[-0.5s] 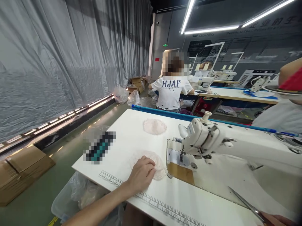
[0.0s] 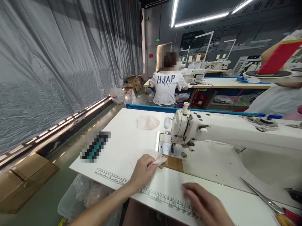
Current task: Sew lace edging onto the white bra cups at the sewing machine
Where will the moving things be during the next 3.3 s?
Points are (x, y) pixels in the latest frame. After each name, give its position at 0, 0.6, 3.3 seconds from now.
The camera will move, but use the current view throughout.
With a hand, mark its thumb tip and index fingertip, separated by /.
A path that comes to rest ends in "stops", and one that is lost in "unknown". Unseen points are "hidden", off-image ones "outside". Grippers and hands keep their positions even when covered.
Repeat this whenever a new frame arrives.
white lace bra cup: (156, 161) (161, 189) (161, 170)
white lace bra cup: (159, 160) (164, 188) (229, 187)
left hand: (157, 164)/(159, 168) (167, 194)/(169, 188) unknown
right hand: (183, 185)/(179, 186) (170, 192)/(165, 204) (249, 219)/(236, 196)

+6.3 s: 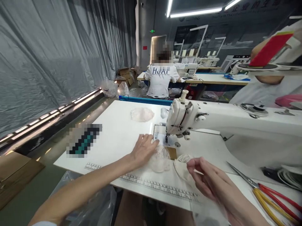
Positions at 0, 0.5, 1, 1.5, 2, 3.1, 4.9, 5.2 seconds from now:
white lace bra cup: (159, 159) (159, 159) (159, 159) (159, 159) (159, 159) (156, 160) (156, 164) (156, 166)
white lace bra cup: (188, 171) (188, 171) (188, 171) (188, 171) (188, 171) (201, 149) (206, 149) (206, 149)
sheer white mesh piece: outside outside outside outside outside hidden (222, 169) (222, 169)
left hand: (157, 151)/(163, 151) (185, 211)/(186, 214) outside outside (194, 208)/(193, 206) (144, 167)/(147, 164) (159, 148)/(162, 147) (159, 150)/(162, 144)
right hand: (193, 157)/(187, 167) (209, 178)/(189, 180) outside outside (213, 222)/outside (202, 150)/(199, 144) (168, 170)/(165, 172) (167, 162)/(164, 157)

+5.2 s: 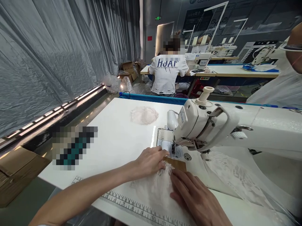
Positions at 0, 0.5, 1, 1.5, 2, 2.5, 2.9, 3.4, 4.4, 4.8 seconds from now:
white lace bra cup: (159, 185) (165, 193) (170, 166) (175, 161) (173, 158) (172, 160) (172, 157) (168, 148) (169, 145) (163, 143)
left hand: (164, 165)/(168, 156) (167, 171)/(166, 174) (168, 148)/(165, 153) (182, 194)/(173, 172) (167, 159)/(171, 164) (169, 167)/(170, 171) (172, 172)/(174, 170) (175, 164)/(176, 153) (173, 163)/(173, 153) (172, 178)/(164, 166)
right hand: (174, 185)/(170, 176) (183, 191)/(175, 181) (185, 156)/(179, 154) (182, 179)/(179, 176) (185, 168)/(177, 163) (188, 175)/(177, 176) (182, 181)/(177, 172) (179, 170)/(177, 153) (182, 168)/(180, 157) (186, 166)/(182, 159)

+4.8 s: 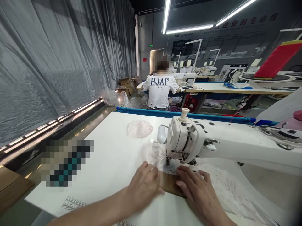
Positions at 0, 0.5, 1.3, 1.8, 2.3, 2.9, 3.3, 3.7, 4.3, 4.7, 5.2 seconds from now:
white lace bra cup: (158, 157) (144, 217) outside outside outside outside outside outside outside outside outside
left hand: (167, 194)/(159, 181) (151, 192)/(148, 180) outside outside outside outside outside outside outside outside outside
right hand: (180, 180)/(176, 173) (155, 195)/(155, 187) outside outside outside outside outside outside outside unknown

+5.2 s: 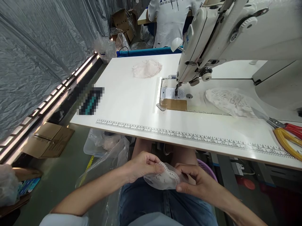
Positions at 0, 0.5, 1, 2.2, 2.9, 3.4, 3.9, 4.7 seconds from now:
white lace bra cup: (164, 178) (168, 176) (166, 172) (175, 179) (176, 146) (170, 107) (170, 100) (168, 89)
left hand: (169, 170)/(164, 170) (171, 175)/(166, 170) (168, 166)/(159, 162) (187, 180)/(178, 173) (191, 141)/(183, 139) (170, 94)/(174, 98) (170, 92)/(173, 96) (174, 96)/(175, 101)
right hand: (174, 185)/(177, 186) (176, 178)/(180, 185) (183, 187)/(184, 186) (200, 199)/(200, 198) (204, 148)/(192, 145) (186, 99)/(179, 106) (186, 100)/(178, 101) (183, 104)/(178, 102)

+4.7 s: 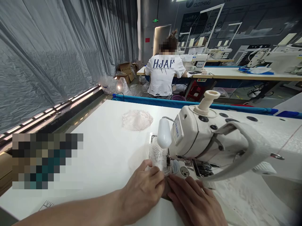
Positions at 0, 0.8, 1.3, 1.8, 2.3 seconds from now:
white lace bra cup: (156, 158) (154, 154) (142, 222) outside hidden
left hand: (163, 179)/(163, 185) (160, 173)/(165, 169) outside outside unknown
right hand: (175, 192)/(168, 180) (179, 188)/(170, 177) (161, 206)/(163, 187) outside unknown

